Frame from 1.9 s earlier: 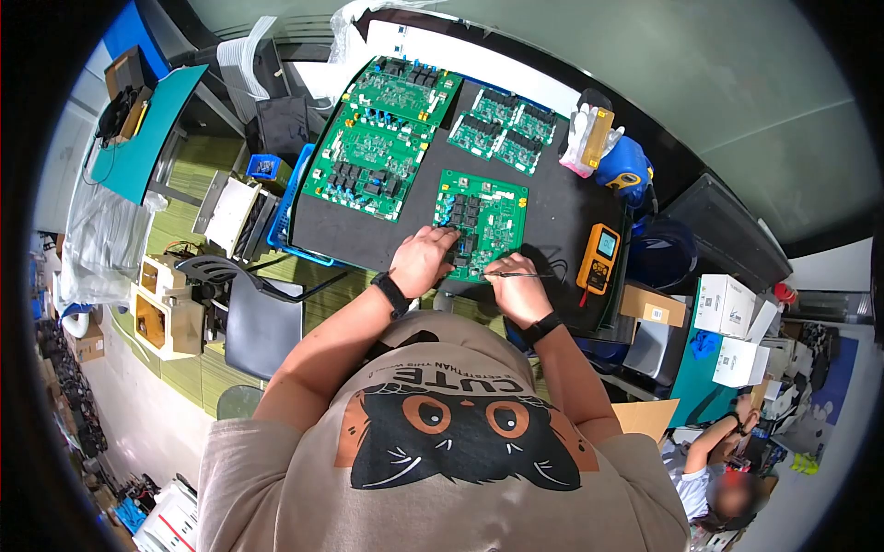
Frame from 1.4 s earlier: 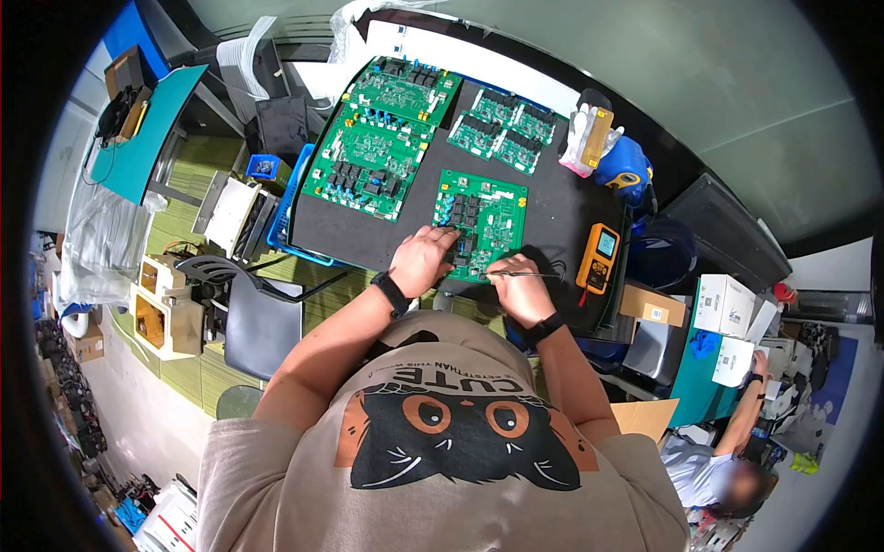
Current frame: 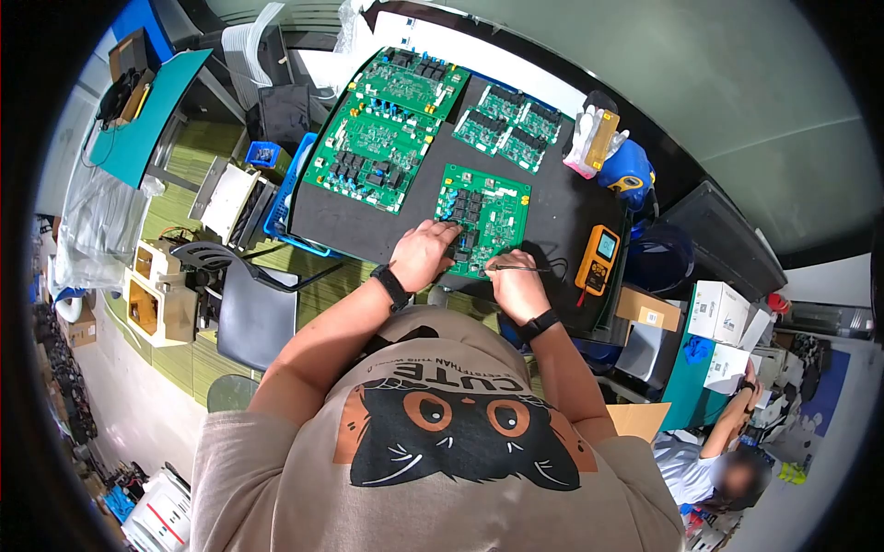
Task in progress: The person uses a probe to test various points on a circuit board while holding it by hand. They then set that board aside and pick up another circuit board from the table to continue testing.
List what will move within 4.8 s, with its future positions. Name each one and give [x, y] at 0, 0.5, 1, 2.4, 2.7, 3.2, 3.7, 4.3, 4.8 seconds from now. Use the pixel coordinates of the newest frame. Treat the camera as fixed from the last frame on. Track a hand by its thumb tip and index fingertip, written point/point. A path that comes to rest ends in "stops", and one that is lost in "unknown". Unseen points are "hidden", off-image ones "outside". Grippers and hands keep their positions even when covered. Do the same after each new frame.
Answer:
thin metal probe tool: [518, 268] [517, 268] [533, 271] [533, 275] [534, 276] [523, 272] [517, 268] [533, 266] [525, 267]

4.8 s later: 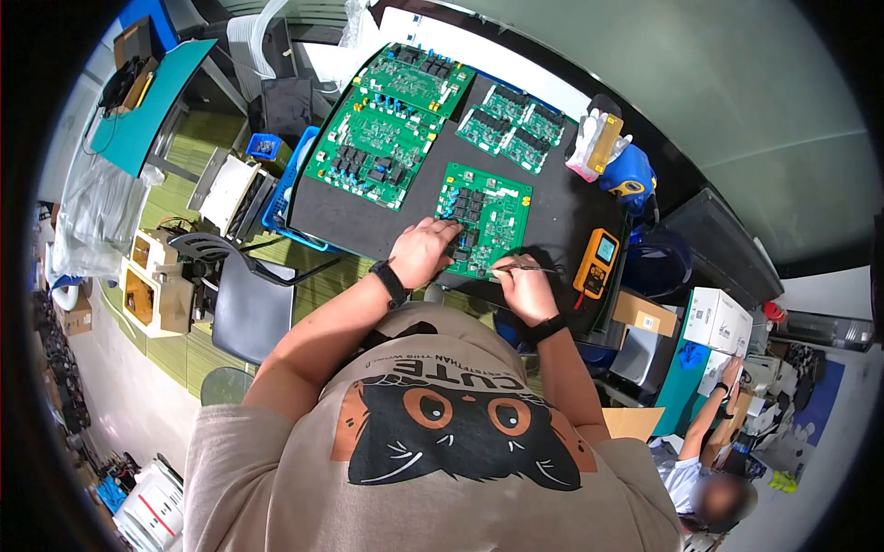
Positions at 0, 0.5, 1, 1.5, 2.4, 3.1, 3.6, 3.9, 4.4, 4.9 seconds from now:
thin metal probe tool: [525, 268] [528, 268] [521, 269] [514, 267] [514, 263] [520, 266] [521, 264] [517, 265] [511, 263] [506, 257]
right hand: [499, 272]/[496, 270] [502, 270]/[500, 267] [492, 270]/[492, 267] [485, 269]/[484, 268] [488, 268]/[486, 266] [491, 268]/[489, 266] [490, 267]/[489, 265] [487, 268]/[487, 265] [483, 267]/[482, 267] [479, 264]/[477, 265]

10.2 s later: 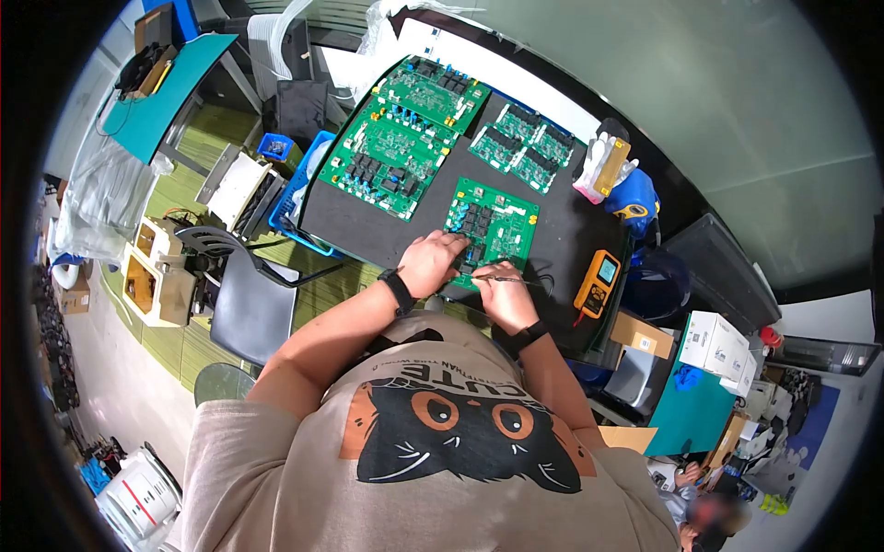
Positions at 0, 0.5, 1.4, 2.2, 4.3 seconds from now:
thin metal probe tool: [504, 279] [508, 283] [498, 274] [499, 276] [524, 276]
right hand: [476, 281]/[476, 280] [480, 283]/[479, 281] [477, 280]/[471, 277] [477, 284]/[470, 277] [495, 277]/[495, 272]

